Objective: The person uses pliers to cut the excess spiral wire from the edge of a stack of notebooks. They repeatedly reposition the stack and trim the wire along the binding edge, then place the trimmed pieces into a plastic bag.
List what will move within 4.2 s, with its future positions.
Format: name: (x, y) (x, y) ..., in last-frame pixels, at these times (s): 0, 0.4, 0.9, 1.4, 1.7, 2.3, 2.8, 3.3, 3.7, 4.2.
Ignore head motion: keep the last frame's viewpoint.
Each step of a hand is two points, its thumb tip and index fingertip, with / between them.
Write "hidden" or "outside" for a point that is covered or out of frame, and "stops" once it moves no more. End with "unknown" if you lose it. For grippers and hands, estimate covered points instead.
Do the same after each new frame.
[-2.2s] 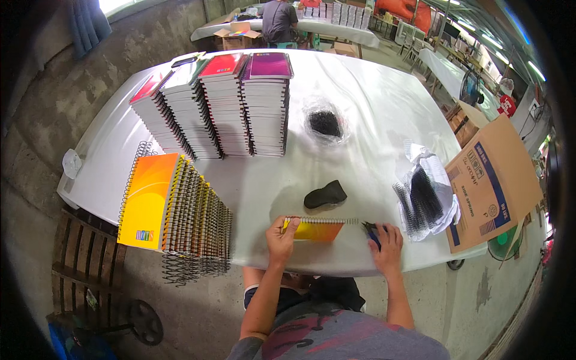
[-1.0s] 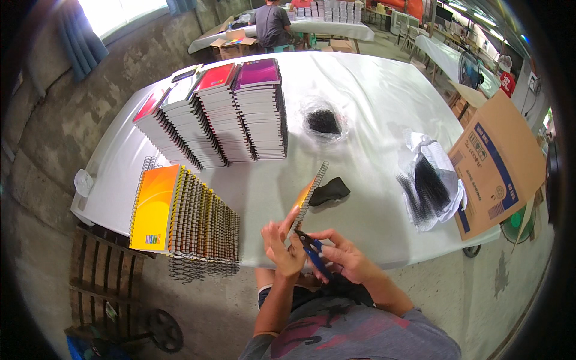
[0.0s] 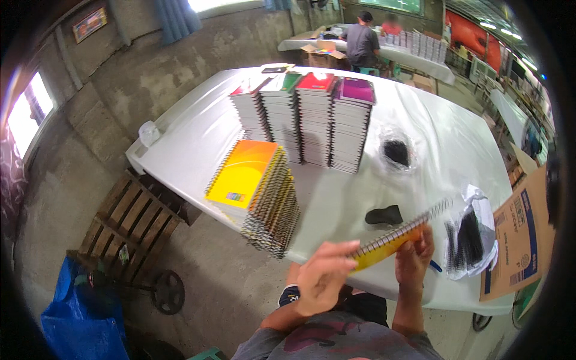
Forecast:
yellow-orange spiral notebook: (387, 246) (317, 207) (247, 168) (247, 170) (246, 171) (242, 174) (237, 171) (236, 167) (241, 165) (242, 162)
left hand: (344, 269)/(346, 258) (196, 237)/(178, 218) (218, 202)/(209, 180) (210, 200)/(210, 179) (213, 200)/(207, 177) (210, 201)/(209, 180) (236, 234)/(233, 224) (252, 243)/(250, 241) (252, 240)/(251, 237) (273, 249)/(262, 228)
right hand: (404, 248)/(415, 219) (325, 85)/(315, 66) (235, 127)/(219, 101) (269, 146)/(264, 125) (276, 137)/(267, 134) (279, 133)/(265, 141) (313, 216)/(305, 194) (300, 227)/(299, 205) (301, 236)/(306, 217) (284, 256)/(316, 209)

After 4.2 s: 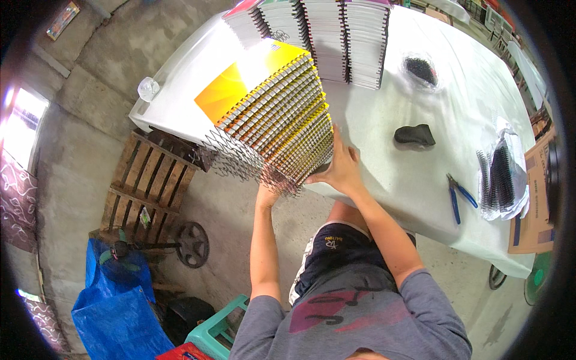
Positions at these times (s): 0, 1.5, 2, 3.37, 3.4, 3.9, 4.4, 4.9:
yellow-orange spiral notebook: (248, 79) (219, 93) (241, 75) stops
blue-handled cutting pliers: (457, 193) (457, 193) (457, 193) (322, 190) (322, 190) (328, 191) (323, 188) (331, 185)
stack of yellow spiral notebooks: (273, 117) (257, 126) (271, 115) stops
left hand: (294, 177)/(279, 154) (266, 179)/(268, 167) (277, 194)/(263, 180) (285, 190)/(289, 190) (285, 190)/(289, 189) (289, 192)/(290, 189) (290, 192)/(289, 189) (277, 206)/(284, 201)
right hand: (307, 182)/(339, 126) (315, 170)/(320, 141) (424, 190)/(446, 153) (328, 201)/(322, 186) (328, 200)/(321, 185) (333, 200)/(328, 182) (324, 198)/(322, 183) (330, 196)/(327, 176)

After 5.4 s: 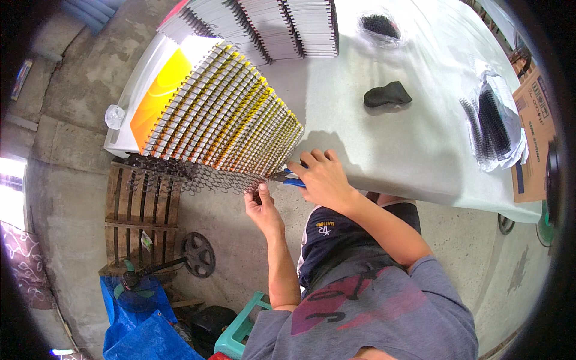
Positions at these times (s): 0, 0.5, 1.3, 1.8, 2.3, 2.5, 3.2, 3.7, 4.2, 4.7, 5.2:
blue-handled cutting pliers: (288, 177) (290, 180) (268, 181) (275, 180) (271, 185) (272, 185) (281, 183) (272, 180) stops
left hand: (260, 184)/(262, 183) (258, 183)/(257, 181) (262, 185)/(263, 182) (258, 185)/(260, 182) (260, 186)/(262, 183) (259, 186)/(262, 183) (255, 192)/(256, 180) (253, 183)/(255, 179) (255, 184)/(256, 181) (257, 184)/(257, 181) (249, 191)/(253, 185)
right hand: (303, 185)/(295, 166) (305, 186)/(296, 169) (273, 173)/(268, 160) (300, 177)/(288, 158) (301, 183)/(293, 167) (300, 185)/(293, 168) (312, 189)/(291, 165) (301, 180)/(282, 162) (306, 183)/(289, 158) (297, 183)/(285, 163) (301, 183)/(286, 164)

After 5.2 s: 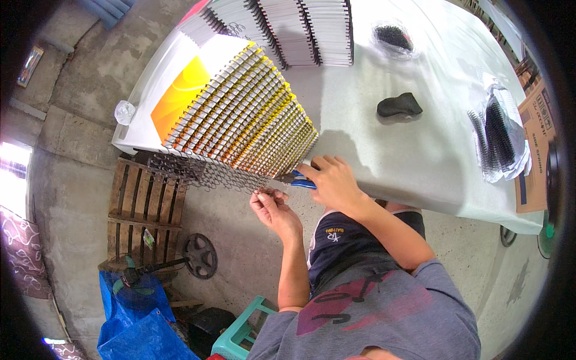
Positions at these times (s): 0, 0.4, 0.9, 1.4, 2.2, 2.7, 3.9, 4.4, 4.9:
blue-handled cutting pliers: (298, 179) (293, 177) (294, 178) (293, 178) (290, 179) (291, 179) (285, 175) (287, 177) (282, 174)
bunch of black spiral wire offcuts: (266, 193) (269, 195) (259, 196) (258, 197) (255, 198) (249, 200) (245, 199) (243, 200) (242, 202)
left hand: (262, 193)/(266, 188) (256, 189)/(260, 182) (261, 184)/(262, 183) (263, 186)/(262, 185) (259, 189)/(257, 183) (252, 189)/(248, 186) (252, 189)/(249, 183) (251, 185)/(242, 177) (250, 186)/(244, 179)
right hand: (314, 188)/(300, 168) (310, 184)/(296, 161) (312, 190)/(299, 166) (307, 186)/(296, 163) (303, 189)/(290, 163) (304, 187)/(291, 165) (299, 183)/(286, 156) (305, 187)/(286, 163) (296, 184)/(284, 157)

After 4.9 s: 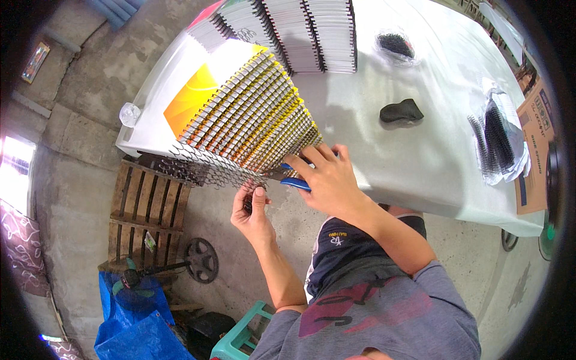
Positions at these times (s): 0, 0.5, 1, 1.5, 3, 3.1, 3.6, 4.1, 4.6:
blue-handled cutting pliers: (289, 175) (290, 177) (286, 175) (286, 176) (452, 177) (451, 175) (449, 171) (454, 170) (329, 180)
left hand: (257, 187)/(252, 180) (255, 187)/(251, 184) (254, 187)/(247, 181) (253, 184)/(250, 179) (366, 10)/(361, 19) (364, 28)/(354, 24) (387, 55)/(372, 42) (430, 184)/(439, 175) (256, 192)/(230, 184)
right hand: (301, 186)/(291, 159) (304, 187)/(288, 164) (299, 185)/(287, 157) (306, 185)/(287, 160) (448, 183)/(458, 164) (448, 180)/(457, 163) (446, 183)/(455, 164) (453, 181)/(460, 160) (342, 191)/(329, 161)

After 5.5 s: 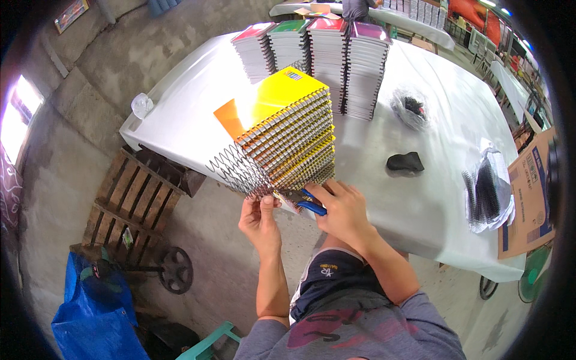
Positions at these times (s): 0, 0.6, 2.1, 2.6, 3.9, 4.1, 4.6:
blue-handled cutting pliers: (305, 201) (304, 199) (304, 198) (304, 192) (297, 194) (300, 190) (299, 185)
bunch of black spiral wire offcuts: hidden (260, 207) (254, 209) (254, 209) (244, 204) stops
left hand: (265, 194)/(266, 190) (270, 198)/(267, 192) (267, 193)/(261, 190) (261, 195)/(260, 188) (251, 192)/(251, 188) (251, 189)/(251, 184) (253, 189)/(251, 183)
right hand: (318, 208)/(308, 187) (314, 209)/(307, 181) (316, 213)/(308, 185) (314, 203)/(308, 169) (307, 206)/(303, 174) (310, 204)/(304, 173) (310, 196)/(305, 160)

